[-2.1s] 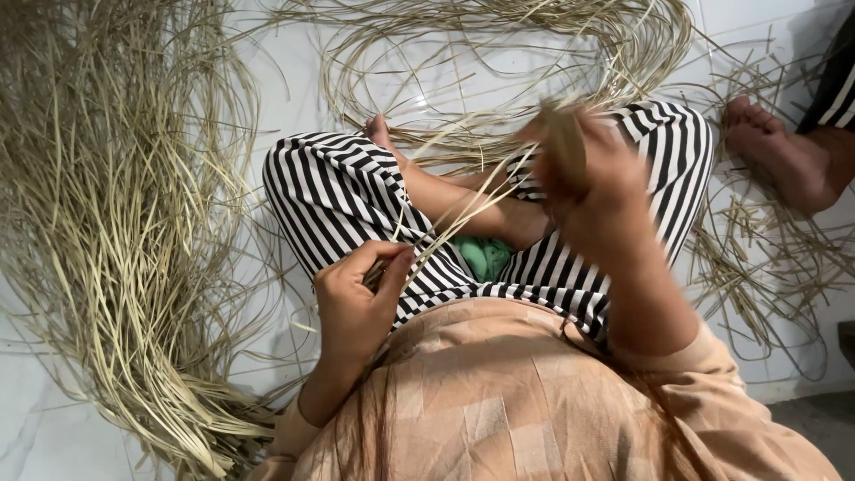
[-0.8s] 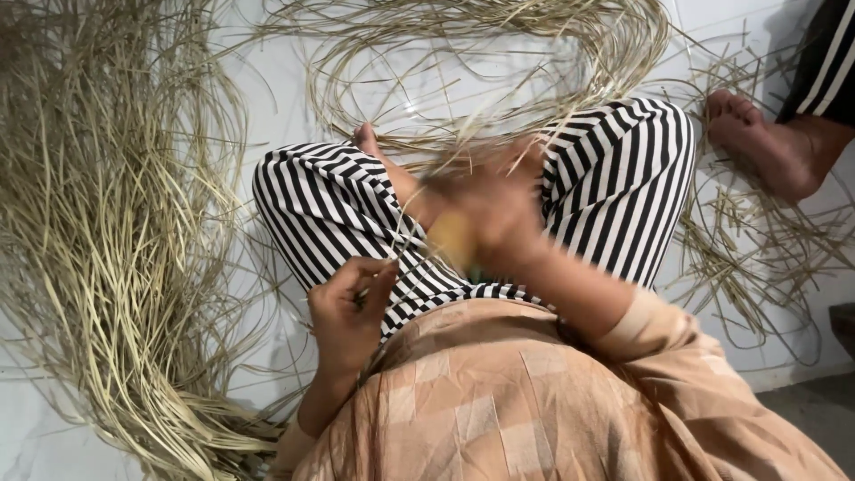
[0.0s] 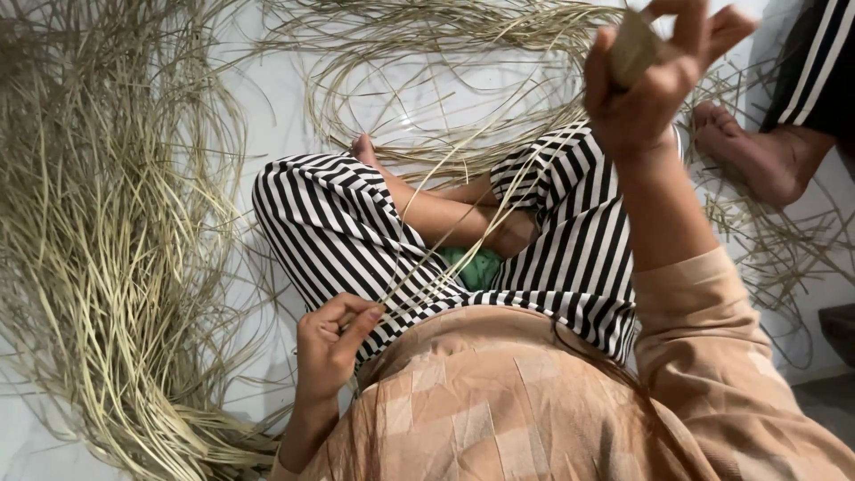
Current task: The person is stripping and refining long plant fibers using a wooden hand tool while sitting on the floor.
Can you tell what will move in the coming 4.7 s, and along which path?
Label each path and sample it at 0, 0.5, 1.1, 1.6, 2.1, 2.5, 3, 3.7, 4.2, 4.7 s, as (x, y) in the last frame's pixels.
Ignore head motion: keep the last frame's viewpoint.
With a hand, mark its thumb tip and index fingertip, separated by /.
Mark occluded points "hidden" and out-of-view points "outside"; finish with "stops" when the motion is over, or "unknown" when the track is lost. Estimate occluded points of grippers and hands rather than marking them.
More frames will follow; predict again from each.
wooden hand tool: (633, 56) (606, 45) (538, 69) (439, 224) (417, 244) (472, 140) (425, 276) (530, 130) (416, 292) (544, 158)
few long plant fiber strands: (481, 220) (482, 200) (468, 205) (420, 254) (416, 268) (451, 225) (406, 252) (454, 230) (400, 243) (441, 243)
left hand: (377, 313)/(381, 314) (357, 266)/(344, 244) (415, 253)/(418, 244) (407, 253)/(414, 252) (406, 252)/(419, 263) (417, 265)/(421, 274) (403, 257)/(403, 260) (388, 300)/(394, 300) (396, 289)/(392, 280) (347, 326)/(351, 329)
right hand: (601, 20)/(608, 46) (575, 33)/(585, 98) (508, 73)/(515, 120) (426, 208)/(429, 217) (396, 228)/(423, 230) (458, 111)/(462, 136) (430, 217)/(427, 203) (497, 117)/(507, 138) (421, 229)/(414, 227) (511, 133)/(512, 147)

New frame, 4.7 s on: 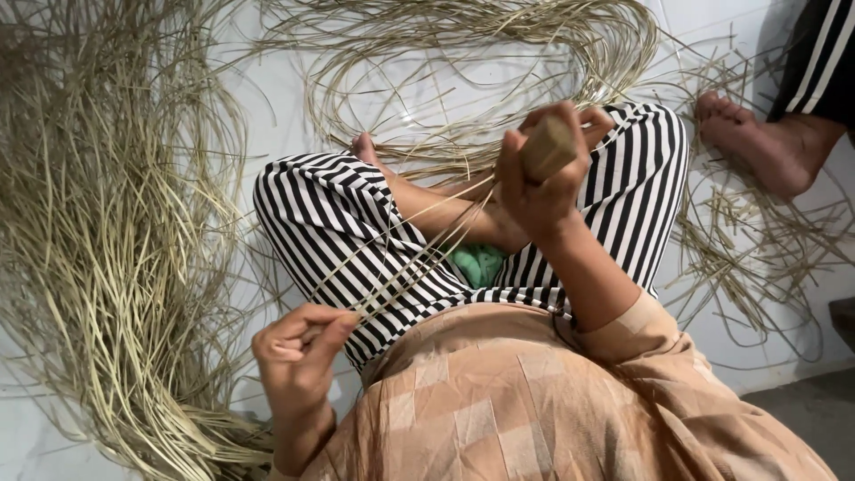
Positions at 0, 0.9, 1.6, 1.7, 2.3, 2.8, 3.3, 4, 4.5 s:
wooden hand tool: (544, 154) (526, 180) (417, 297) (451, 270) (542, 133) (479, 207) (583, 124) (549, 209) (563, 224)
few long plant fiber strands: (441, 240) (430, 250) (422, 221) (406, 259) (440, 217) (436, 218) (478, 202) (467, 212) (468, 223)
left hand: (346, 324)/(351, 326) (345, 321)/(346, 320) (386, 299)/(381, 301) (372, 309)/(372, 310) (307, 288)/(279, 249) (452, 246)/(448, 255) (446, 256)/(439, 279) (462, 272)/(450, 297) (449, 258)/(451, 261)
right hand: (511, 129)/(512, 143) (494, 162)/(502, 193) (385, 257)/(392, 271) (417, 237)/(413, 258) (520, 127)/(513, 152) (445, 183)/(462, 218) (551, 100)/(556, 111) (505, 186)/(508, 218) (515, 190)/(489, 198)

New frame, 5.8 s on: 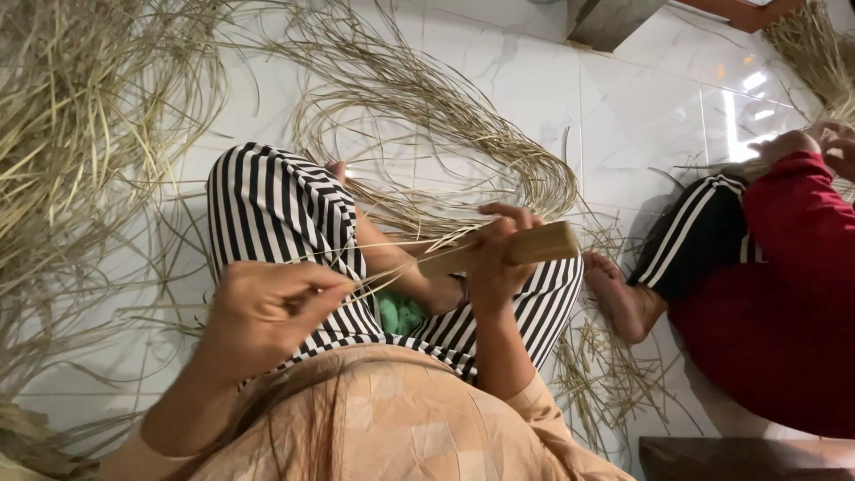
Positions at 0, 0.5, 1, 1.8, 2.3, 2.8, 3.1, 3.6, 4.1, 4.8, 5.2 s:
wooden hand tool: (505, 250) (518, 228) (510, 283) (501, 267) (471, 260) (512, 186) (492, 280) (482, 237) (523, 194) (523, 197) (543, 191)
few long plant fiber strands: (401, 265) (373, 260) (395, 265) (385, 260) (382, 262) (403, 263) (388, 259) (384, 268) (397, 265) (413, 272) (400, 266)
left hand: (338, 288)/(348, 302) (160, 337)/(159, 318) (343, 274)/(349, 275) (390, 276)/(385, 268) (403, 287)/(390, 297) (351, 297)/(358, 312) (379, 276)/(364, 282) (397, 299)/(392, 315) (348, 272)/(353, 286) (366, 339)/(371, 344) (188, 361)/(169, 377)
right hand: (502, 224)/(464, 236) (525, 199)/(504, 208) (510, 261)/(451, 258) (442, 257)/(401, 257) (417, 241)/(409, 264) (489, 181)/(470, 205) (438, 249)/(402, 241) (441, 220)/(421, 245) (497, 187)/(470, 200) (490, 190)/(471, 209) (528, 187)/(504, 203)

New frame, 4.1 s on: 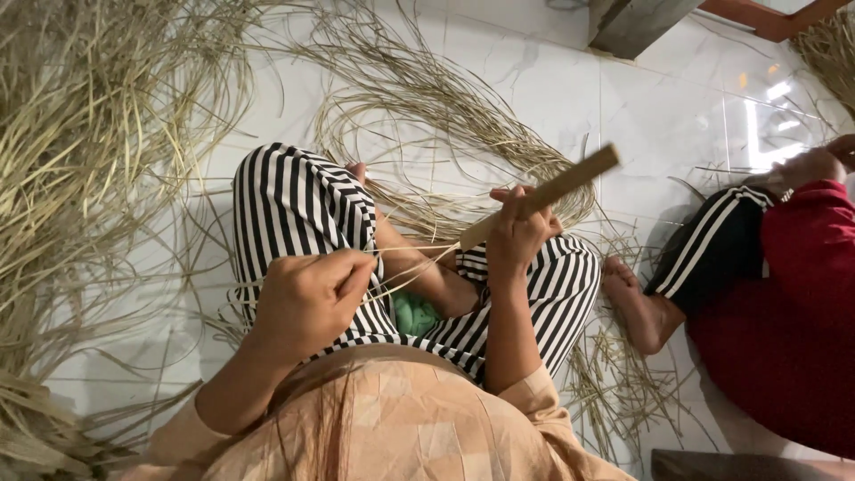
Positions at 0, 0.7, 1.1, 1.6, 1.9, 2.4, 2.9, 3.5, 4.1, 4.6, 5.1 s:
wooden hand tool: (541, 196) (542, 200) (560, 194) (573, 272) (524, 265) (549, 184) (542, 264) (579, 208) (528, 273) (586, 225) (527, 270)
few long plant fiber strands: (414, 263) (431, 271) (417, 265) (429, 259) (424, 259) (448, 266) (438, 256) (452, 264) (440, 278) (444, 266) (445, 276)
left hand: (367, 269)/(371, 283) (385, 336)/(389, 341) (213, 351)/(196, 366) (403, 259)/(395, 266) (429, 286)/(427, 294) (403, 360)/(404, 365) (419, 262)/(406, 271) (381, 326)/(382, 331) (422, 315)/(423, 318) (355, 283)/(358, 287) (421, 313)/(421, 320)
right hand: (516, 188)/(487, 201) (508, 192)/(488, 210) (545, 189)/(520, 205) (507, 262)/(475, 253) (470, 230)/(444, 259) (522, 181)/(497, 203) (494, 232)/(483, 229) (548, 198)/(542, 202) (484, 248)/(465, 264) (551, 207)/(521, 213) (480, 251)/(468, 265)

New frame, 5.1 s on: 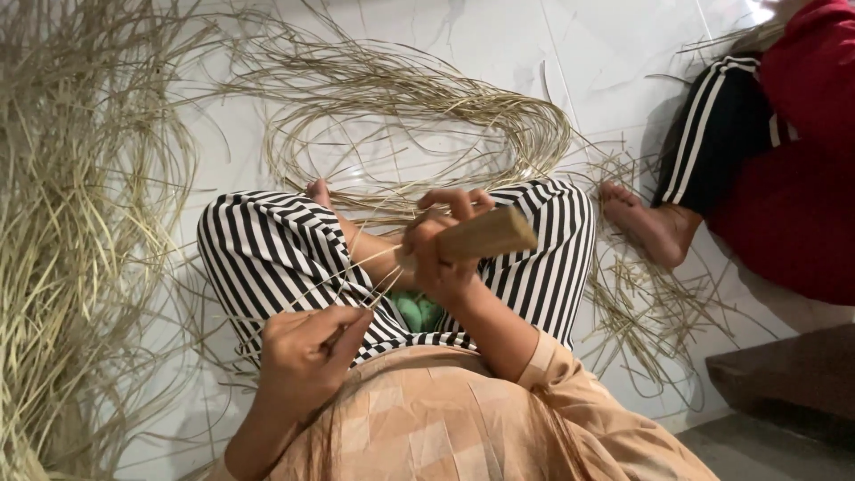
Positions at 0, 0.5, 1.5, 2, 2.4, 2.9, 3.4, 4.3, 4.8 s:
wooden hand tool: (468, 240) (515, 200) (448, 285) (491, 181) (517, 155) (481, 171) (414, 224) (470, 243) (487, 205)
few long plant fiber strands: (382, 274) (389, 263) (361, 279) (382, 274) (380, 261) (373, 260) (357, 266) (381, 257) (382, 261)
left hand: (367, 318)/(368, 325) (318, 297)/(321, 302) (359, 298)/(363, 303) (297, 420)/(296, 412) (97, 406)/(89, 418) (305, 211)/(275, 189) (363, 278)/(357, 283) (339, 279)/(347, 272) (298, 335)/(301, 337)
right hand: (413, 236)/(405, 254) (469, 190)/(468, 177) (387, 264)/(371, 274) (458, 183)/(457, 176) (496, 150)/(479, 174) (459, 169)/(438, 196) (371, 242)/(371, 259) (443, 231)/(443, 212) (459, 200)/(480, 173)

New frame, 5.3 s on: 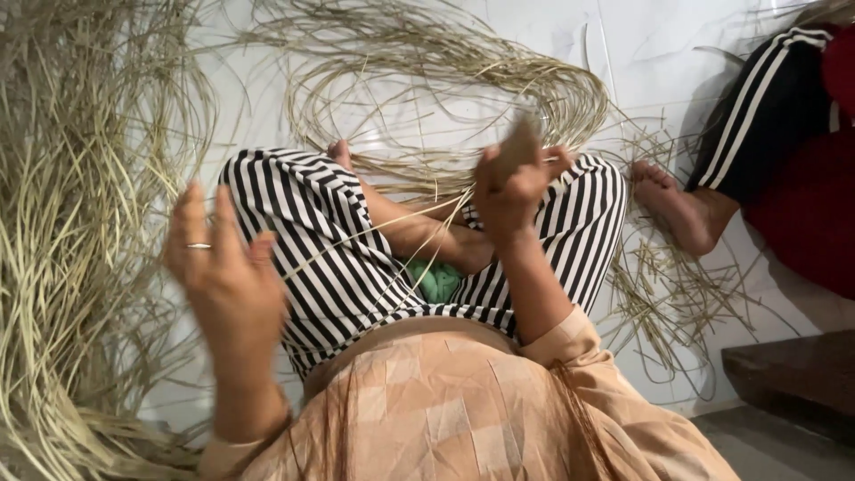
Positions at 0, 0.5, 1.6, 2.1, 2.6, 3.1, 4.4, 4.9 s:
wooden hand tool: (512, 154) (418, 200) (615, 131) (451, 230) (611, 133) (460, 181) (455, 231) (409, 263)
few long plant fiber strands: (421, 224) (407, 246) (429, 221) (398, 239) (418, 218) (396, 239) (412, 248) (373, 248)
left hand: (267, 228)/(243, 199) (400, 234)/(398, 249) (291, 237)/(302, 255) (366, 276)/(376, 279) (165, 221)/(153, 220) (354, 241)/(348, 245) (338, 253)/(350, 254) (351, 265)/(353, 270)
right hand: (494, 146)/(491, 155) (409, 189)/(418, 209) (574, 119)/(551, 128) (409, 214)/(421, 222) (583, 120)/(548, 158) (425, 193)/(415, 195) (440, 188)/(448, 196) (385, 229)/(390, 248)

